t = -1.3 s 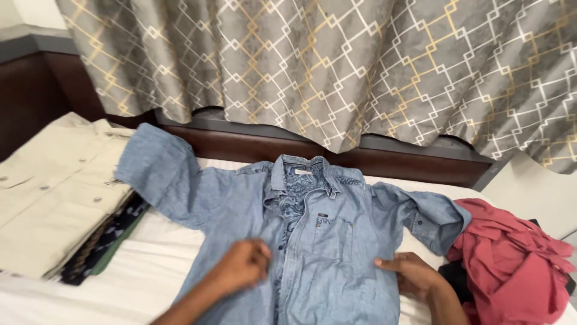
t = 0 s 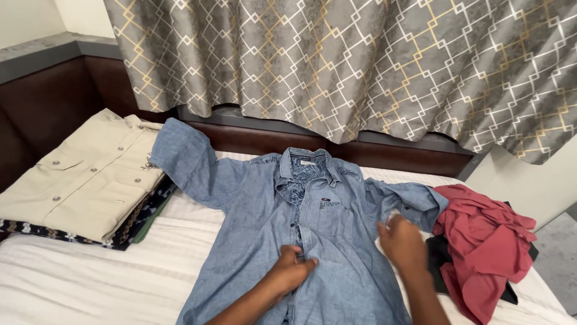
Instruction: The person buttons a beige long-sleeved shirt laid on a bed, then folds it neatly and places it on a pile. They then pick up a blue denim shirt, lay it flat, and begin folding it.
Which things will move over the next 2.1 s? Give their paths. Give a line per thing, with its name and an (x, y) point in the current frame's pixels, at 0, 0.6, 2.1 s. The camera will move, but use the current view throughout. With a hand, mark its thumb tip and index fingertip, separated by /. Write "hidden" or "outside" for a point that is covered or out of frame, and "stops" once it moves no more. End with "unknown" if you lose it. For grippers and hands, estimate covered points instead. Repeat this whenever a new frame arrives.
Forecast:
left hand: (317, 264)/(301, 258) (285, 267)/(285, 262) (324, 174)/(326, 163)
right hand: (373, 230)/(387, 232) (336, 243)/(362, 224) (337, 234)/(343, 223)

